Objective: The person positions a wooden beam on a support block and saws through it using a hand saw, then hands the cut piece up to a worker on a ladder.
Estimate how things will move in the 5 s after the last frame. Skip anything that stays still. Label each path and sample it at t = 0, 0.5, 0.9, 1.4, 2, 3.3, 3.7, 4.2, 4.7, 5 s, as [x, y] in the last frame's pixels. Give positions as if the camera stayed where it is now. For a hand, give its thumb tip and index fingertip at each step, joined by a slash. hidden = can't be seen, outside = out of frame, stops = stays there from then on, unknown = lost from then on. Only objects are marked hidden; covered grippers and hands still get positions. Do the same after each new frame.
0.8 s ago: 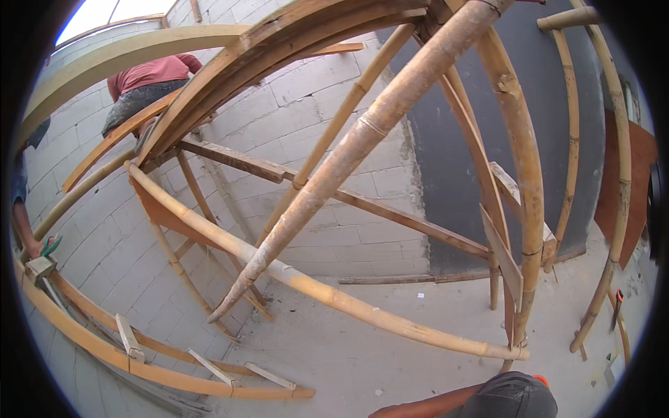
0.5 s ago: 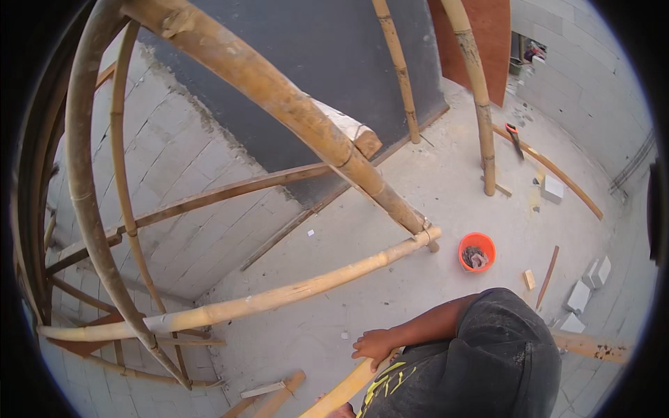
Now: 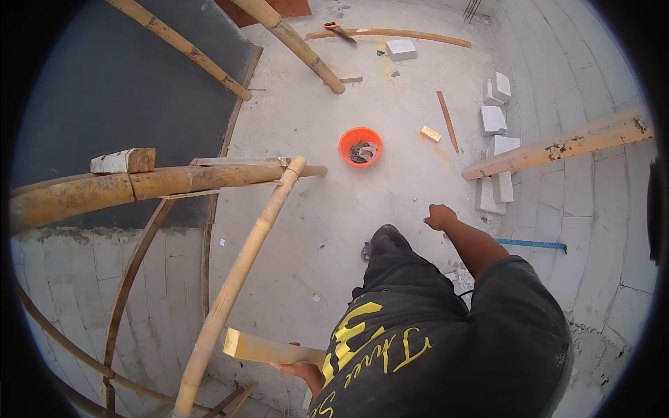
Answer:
short yellow wooden beam: [277, 353] [337, 328] [370, 317] [377, 316] [377, 293] [347, 408] [366, 410] [348, 413] [352, 416] outside
orange bucket of nails: [361, 147] [361, 147] [361, 147] [361, 147] [356, 150] [352, 395] [373, 409] outside outside outside
left hand: [272, 364]/[279, 348] [328, 344]/[343, 347] [333, 305]/[349, 310] [337, 303]/[355, 307] [345, 294]/[363, 293] [361, 407]/[348, 381] [383, 413]/[370, 388] outside/[360, 396] outside/[354, 406] outside/[363, 414]
right hand: [425, 221]/[432, 213] [445, 246]/[456, 243] [385, 177]/[387, 175] [378, 175]/[377, 174] [370, 163]/[371, 163] [366, 360]/[372, 359] [401, 369]/[406, 365] [386, 376]/[388, 373] [362, 350]/[366, 354] [359, 372]/[357, 373]

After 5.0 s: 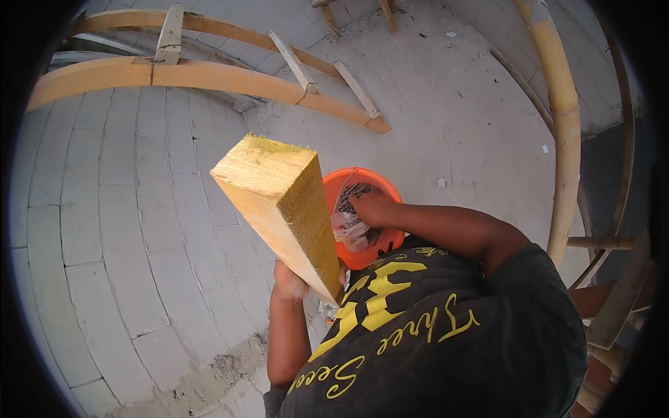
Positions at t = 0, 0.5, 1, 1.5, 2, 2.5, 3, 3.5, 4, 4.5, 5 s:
short yellow wooden beam: [291, 217] [294, 236] [284, 253] [281, 262] [266, 263] [278, 263] [291, 280] [279, 304] [277, 305] [273, 291] [263, 282]
orange bucket of nails: [359, 217] [365, 224] [360, 231] [359, 233] [349, 237] [357, 234] [357, 233] [352, 237] [349, 241] [344, 242] [327, 243]
handful of metal nails: hidden hidden hidden hidden [352, 229] hidden hidden hidden hidden [331, 236] [333, 242]
left hand: [279, 239]/[326, 240] [289, 262]/[322, 252] [286, 276]/[317, 259] [301, 286]/[321, 263] [299, 291]/[323, 265] [311, 290]/[327, 266] [331, 289]/[336, 270] [312, 290]/[335, 271] [314, 295]/[334, 277] [303, 302]/[319, 282] [284, 301]/[303, 284]
right hand: [361, 215]/[358, 205] [358, 218]/[355, 214] [359, 223]/[356, 219] [359, 227]/[356, 225] [346, 216]/[342, 217] [353, 222]/[344, 216] [364, 231]/[360, 229] [364, 232]/[356, 233] [349, 233]/[344, 233] [324, 232]/[325, 236] [310, 236]/[313, 240]

